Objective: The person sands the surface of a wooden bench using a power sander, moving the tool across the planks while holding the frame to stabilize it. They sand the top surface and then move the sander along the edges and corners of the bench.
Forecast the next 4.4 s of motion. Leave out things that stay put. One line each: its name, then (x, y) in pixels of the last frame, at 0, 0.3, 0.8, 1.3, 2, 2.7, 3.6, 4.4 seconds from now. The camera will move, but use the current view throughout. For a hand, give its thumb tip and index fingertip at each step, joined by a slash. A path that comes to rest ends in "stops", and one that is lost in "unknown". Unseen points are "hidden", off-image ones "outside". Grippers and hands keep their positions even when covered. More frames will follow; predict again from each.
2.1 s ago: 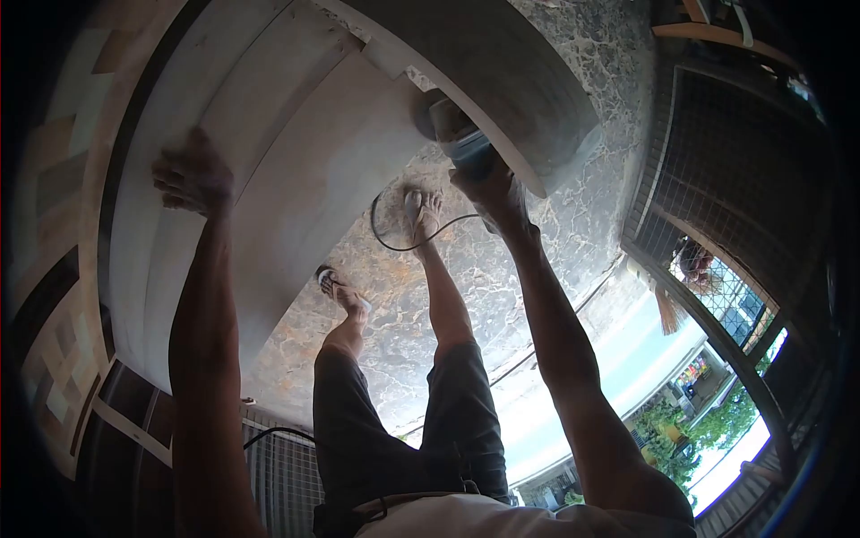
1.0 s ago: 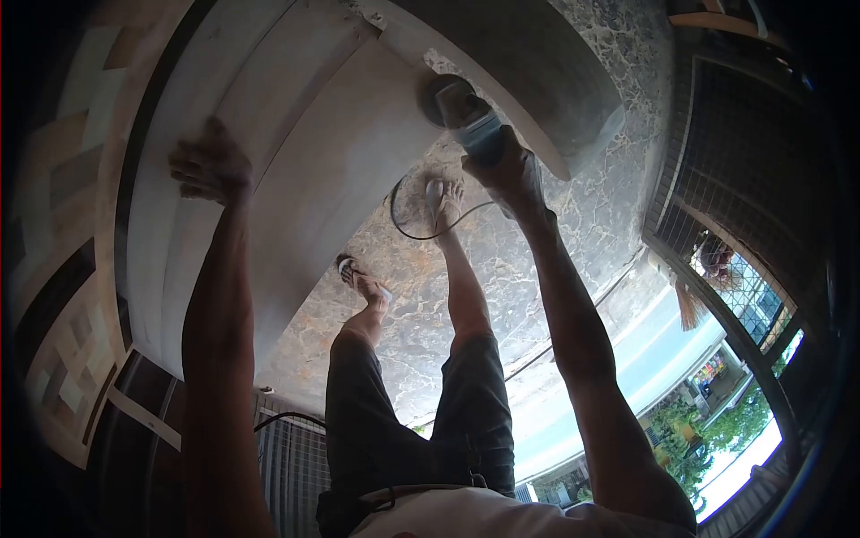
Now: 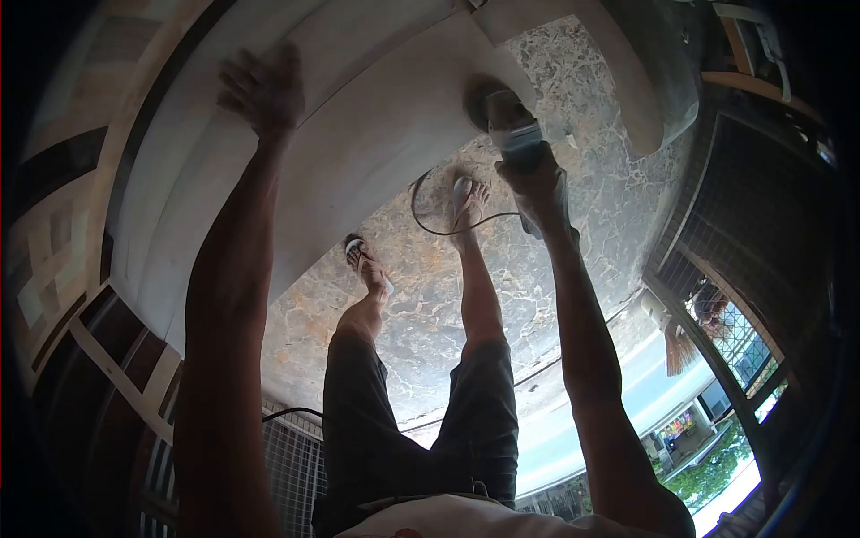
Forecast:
blue and silver corded power sander: (515, 134) (358, 236) (469, 135) (418, 144) (468, 74) (434, 119) (348, 171) (381, 103)
left hand: (295, 56)/(239, 52) (248, 104)/(196, 111) (243, 99)/(197, 110) (249, 105)/(200, 104) (250, 106)/(200, 105) (238, 97)/(194, 109) (197, 125)/(158, 135) (197, 124)/(160, 132)
right hand: (498, 168)/(519, 153) (377, 254)/(384, 218) (463, 166)/(481, 135) (427, 167)/(443, 135) (460, 104)/(482, 86) (432, 148)/(447, 117) (356, 200)/(363, 156) (375, 135)/(399, 107)

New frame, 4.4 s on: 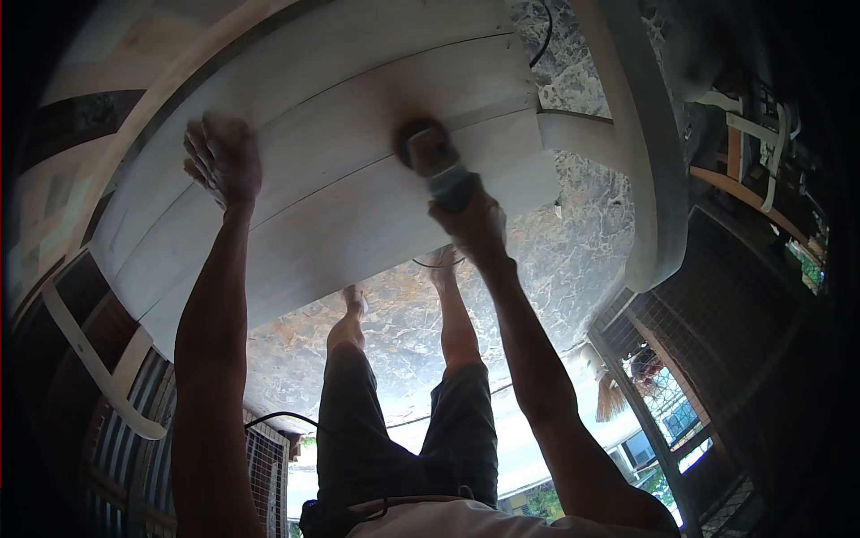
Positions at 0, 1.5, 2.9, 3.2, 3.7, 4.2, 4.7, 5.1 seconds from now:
blue and silver corded power sander: (445, 178) (501, 104) (386, 82) (454, 34) (438, 7) (442, 10) outside outside
right hand: (434, 207)/(457, 185) (475, 132)/(497, 124) (378, 110)/(406, 84) (428, 65)/(459, 57) (421, 31)/(447, 21) (434, 35)/(461, 24) (477, 21)/(500, 17) (484, 15)/(507, 14)

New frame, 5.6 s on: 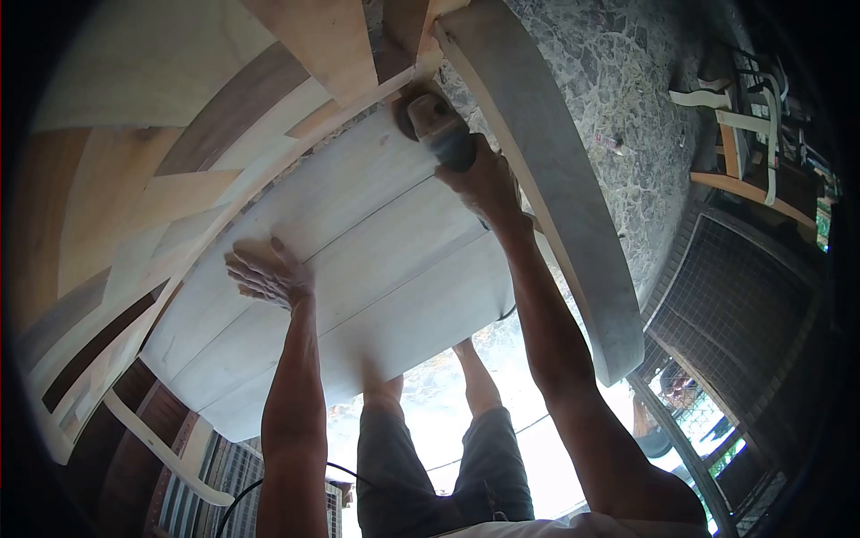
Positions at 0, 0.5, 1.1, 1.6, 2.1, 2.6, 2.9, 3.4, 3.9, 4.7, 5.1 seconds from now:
blue and silver corded power sander: (447, 139) (462, 126) (443, 170) (452, 134) (467, 124) (462, 156) (452, 149) (362, 222) (421, 167) (387, 187) (354, 204)
right hand: (442, 168)/(468, 145) (451, 153)/(475, 130) (431, 201)/(455, 178) (440, 166)/(465, 144) (451, 157)/(475, 141) (446, 186)/(473, 167) (441, 181)/(468, 161) (372, 243)/(389, 209) (409, 202)/(431, 176) (379, 218)/(402, 194) (355, 236)/(374, 202)

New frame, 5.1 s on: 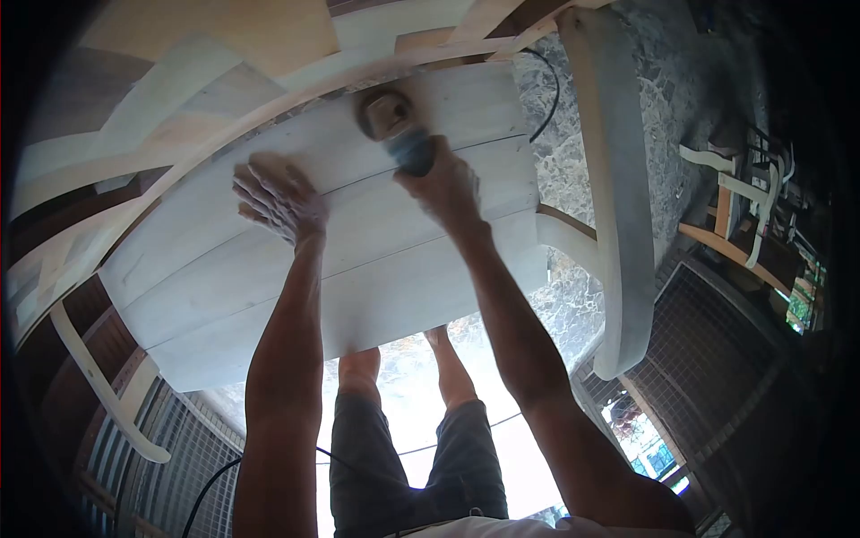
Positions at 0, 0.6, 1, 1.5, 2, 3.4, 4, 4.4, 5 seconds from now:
blue and silver corded power sander: (407, 144) (492, 181) (507, 200) (525, 198) (524, 206) (412, 207) (443, 188) (328, 235) (518, 184)
left hand: (290, 163)/(248, 163) (295, 161)/(249, 160) (298, 159)/(250, 159) (300, 160)/(253, 160) (299, 158)/(252, 158) (292, 163)/(247, 164) (244, 224)/(206, 228) (236, 229)/(203, 236) (238, 228)/(202, 236)
right hand: (399, 174)/(427, 149) (475, 200)/(499, 191) (493, 218)/(515, 210) (504, 211)/(528, 202) (503, 219)/(526, 214) (407, 238)/(431, 209) (425, 217)/(449, 199) (335, 261)/(349, 229) (497, 206)/(518, 196)

